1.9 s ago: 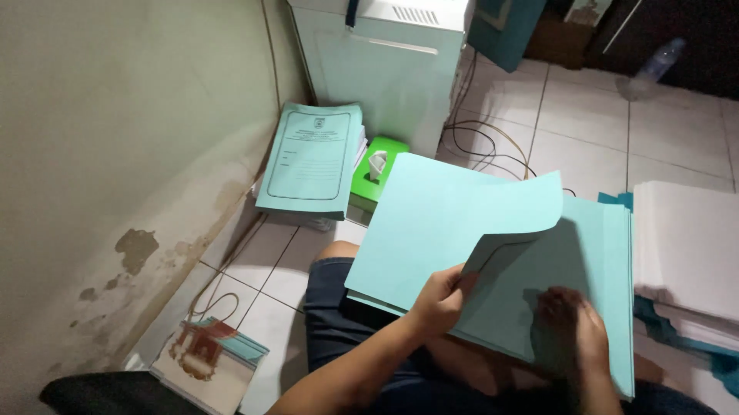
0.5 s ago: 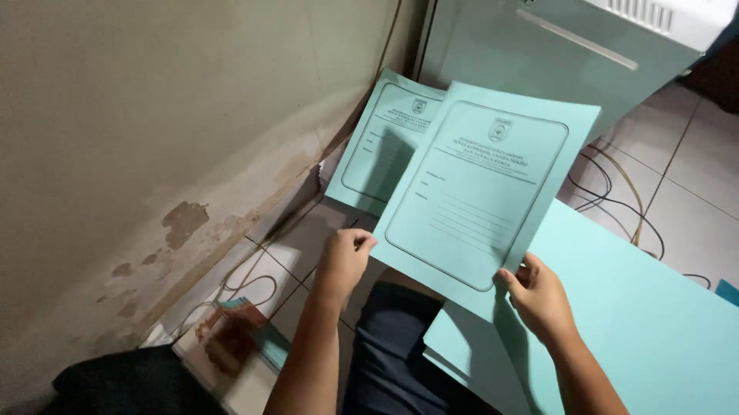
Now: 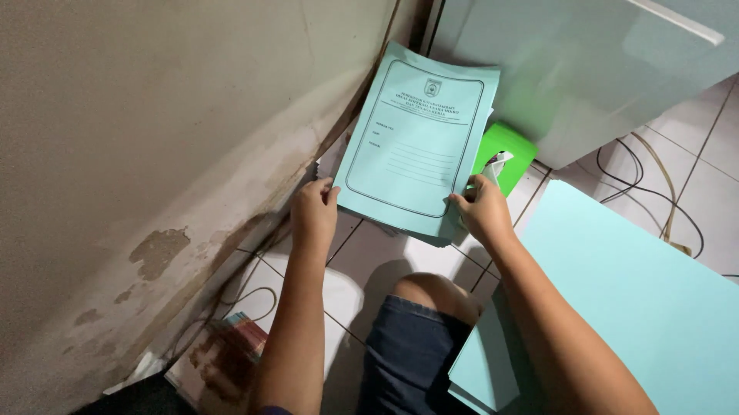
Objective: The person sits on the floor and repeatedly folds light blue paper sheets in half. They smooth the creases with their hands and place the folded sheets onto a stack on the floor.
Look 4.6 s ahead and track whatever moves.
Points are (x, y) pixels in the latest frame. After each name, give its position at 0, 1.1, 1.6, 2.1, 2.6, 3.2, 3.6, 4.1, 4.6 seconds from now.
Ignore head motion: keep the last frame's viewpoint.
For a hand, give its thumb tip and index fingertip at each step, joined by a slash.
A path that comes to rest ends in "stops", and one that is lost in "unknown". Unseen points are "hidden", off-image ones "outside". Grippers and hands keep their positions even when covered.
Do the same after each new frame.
light blue printed folder sheet: (629, 311) (629, 311) (649, 374) (661, 376) (656, 379) (634, 364) (632, 362) (623, 358) (619, 358)
left hand: (336, 189)/(327, 182) (632, 412)/(641, 396) outside outside outside outside outside outside outside
right hand: (451, 198)/(465, 186) outside/(718, 411) outside outside outside outside outside outside outside

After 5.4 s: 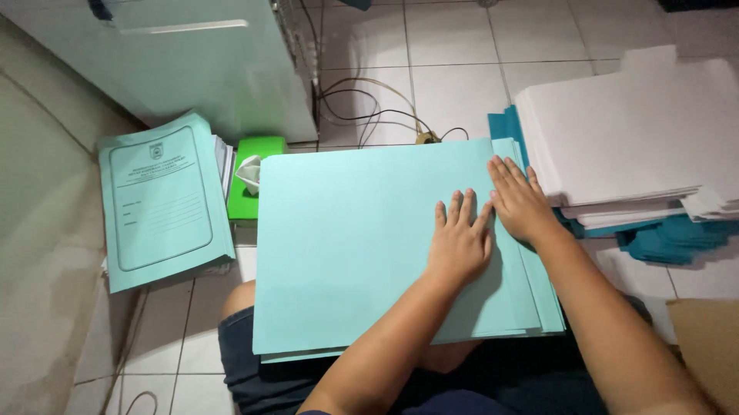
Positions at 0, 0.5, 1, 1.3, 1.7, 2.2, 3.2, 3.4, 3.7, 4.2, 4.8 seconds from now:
light blue printed folder sheet: (387, 244) (384, 243) (389, 247) (391, 244) (393, 240) (395, 239) (402, 238) (424, 233) (352, 254) (358, 247) (351, 250)
left hand: (488, 233)/(489, 204) (483, 231)/(485, 203) (499, 243)/(485, 204) (496, 241)/(486, 202) (495, 234)/(484, 200) (491, 232)/(483, 202) (493, 239)/(502, 230) (467, 251)/(480, 244) (404, 244)/(411, 247) (318, 252)/(309, 243) (311, 265)/(294, 238)
right hand: (493, 195)/(487, 167) (495, 212)/(489, 182) (519, 295)/(517, 258) (502, 207)/(497, 180) (513, 244)/(512, 231) (527, 248)/(534, 242) (526, 252)/(532, 232) (566, 245)/(574, 213) (456, 297)/(439, 246) (428, 287)/(431, 256) (416, 290)/(422, 251)

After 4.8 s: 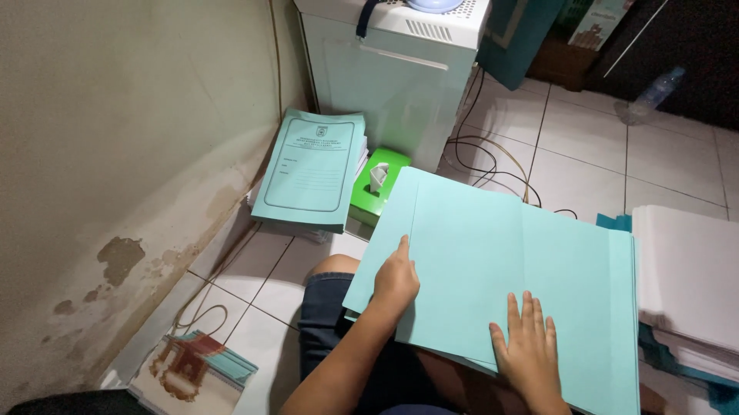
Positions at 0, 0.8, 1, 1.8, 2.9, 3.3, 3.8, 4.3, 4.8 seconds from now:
left hand: (410, 264)/(404, 237) (466, 206)/(451, 181) (453, 202)/(443, 183) (478, 251)/(461, 221) (458, 273)/(454, 247) (450, 260)/(423, 228) (456, 203)/(433, 178) (442, 278)/(421, 245) (443, 279)/(422, 245)
right hand: (493, 327)/(511, 296) (485, 337)/(497, 299) (495, 332)/(514, 300) (492, 244)/(513, 226) (490, 273)/(515, 253) (487, 272)/(512, 252) (492, 271)/(518, 247) (488, 277)/(512, 252) (469, 320)/(489, 285)

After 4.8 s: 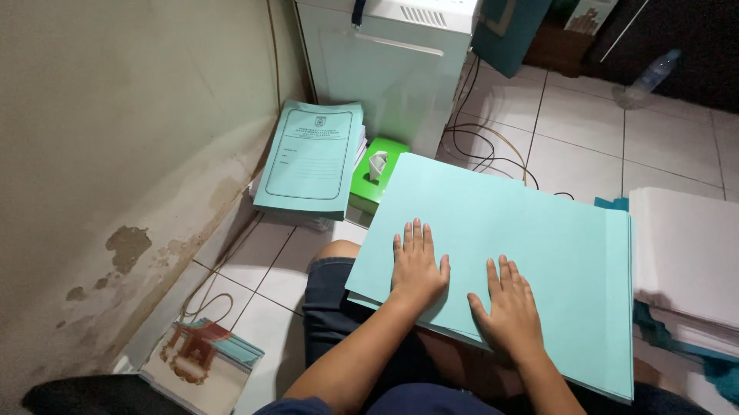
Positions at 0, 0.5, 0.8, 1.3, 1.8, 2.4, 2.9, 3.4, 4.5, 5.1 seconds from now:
light blue printed folder sheet: (439, 248) (440, 245) (443, 246) (444, 243) (447, 242) (441, 238) (443, 236) (444, 241) (443, 242) (452, 219)
left hand: (446, 257)/(425, 225) (449, 262)/(432, 229) (453, 257)/(432, 228) (458, 177)/(436, 156) (463, 215)/(450, 188) (439, 260)/(426, 226) (433, 261)/(412, 227) (436, 262)/(427, 230) (452, 339)/(465, 274) (439, 268)/(465, 252)
right hand: (472, 296)/(491, 261) (477, 262)/(498, 237) (487, 210)/(511, 196) (493, 239)/(514, 212) (495, 239)/(516, 211) (482, 281)/(509, 252) (427, 194)/(425, 173) (510, 253)/(526, 232) (535, 250)/(523, 249) (548, 267)/(532, 262)

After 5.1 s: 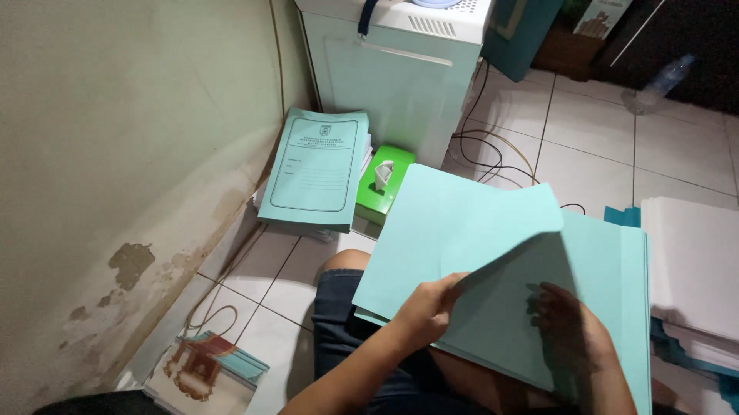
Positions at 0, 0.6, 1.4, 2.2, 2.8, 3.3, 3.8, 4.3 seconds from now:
light blue printed folder sheet: (462, 246) (474, 252) (322, 152) (318, 159) (316, 160) (318, 168) stops
light blue folder sheet: (600, 288) (600, 288) (600, 288) (600, 288) (600, 288) (600, 288) (494, 276) (495, 273)
left hand: (449, 296)/(476, 279) (392, 263)/(391, 253) (284, 208)/(287, 213) (290, 208)/(291, 213) (269, 204)/(253, 208) (420, 249)/(424, 237) (551, 320)/(556, 320) (584, 311)/(610, 304)
right hand: (560, 290)/(543, 284) (512, 295)/(519, 283) (363, 175)/(364, 170) (357, 177)/(362, 162) (343, 180)/(369, 176) (527, 297)/(527, 281) (607, 373)/(641, 360) (616, 361)/(624, 345)

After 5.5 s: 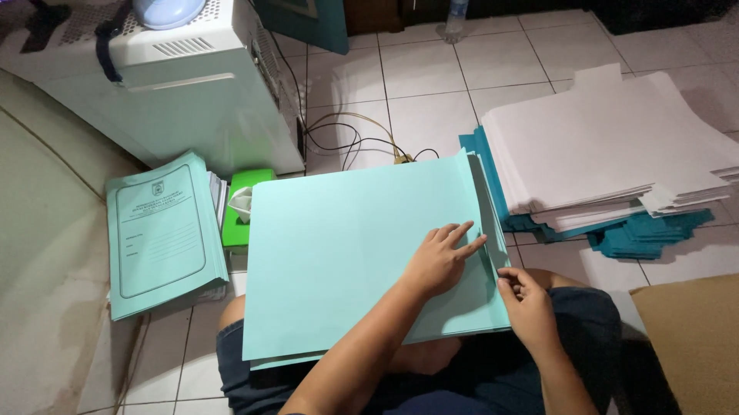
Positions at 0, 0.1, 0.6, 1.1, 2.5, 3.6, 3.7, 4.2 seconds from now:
light blue folder sheet: (372, 254) (370, 254) (367, 255) (380, 254) (372, 260) (375, 260) (378, 261) (388, 259)
left hand: (461, 254)/(486, 237) (463, 254)/(485, 237) (475, 257)/(465, 245) (472, 254)/(465, 221) (463, 238)/(455, 211) (447, 231)/(442, 206) stops
right hand: (502, 281)/(498, 273) (501, 280)/(498, 274) (499, 282)/(498, 268) (490, 297)/(478, 266) (477, 265)/(476, 234) (470, 238)/(469, 210) (461, 208)/(460, 184) (476, 246)/(476, 218)

